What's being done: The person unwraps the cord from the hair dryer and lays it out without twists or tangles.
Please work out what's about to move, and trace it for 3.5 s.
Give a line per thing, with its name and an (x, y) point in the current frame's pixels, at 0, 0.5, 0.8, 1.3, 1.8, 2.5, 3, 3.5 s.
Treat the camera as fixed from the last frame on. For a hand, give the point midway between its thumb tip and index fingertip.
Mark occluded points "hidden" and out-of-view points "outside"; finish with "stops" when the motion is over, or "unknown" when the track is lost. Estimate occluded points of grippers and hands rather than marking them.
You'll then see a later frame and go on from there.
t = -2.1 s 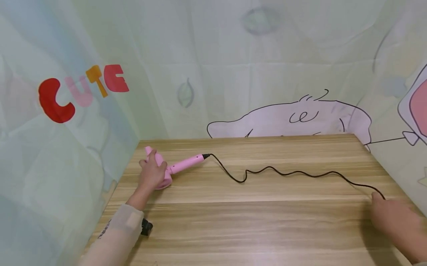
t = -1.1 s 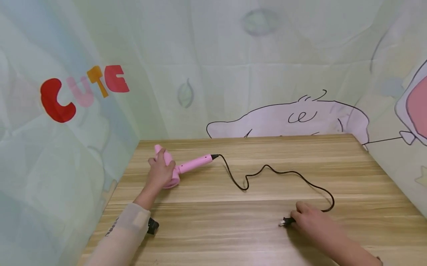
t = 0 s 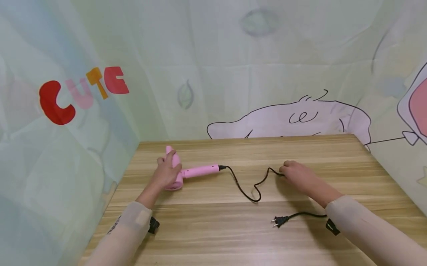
black power cord with plug: (282, 174) (287, 172) (302, 168) (309, 161) (312, 165) (312, 170) stops
right hand: (272, 175) (282, 172) (296, 169) (310, 165) (318, 166) (315, 175) (314, 174) (312, 174)

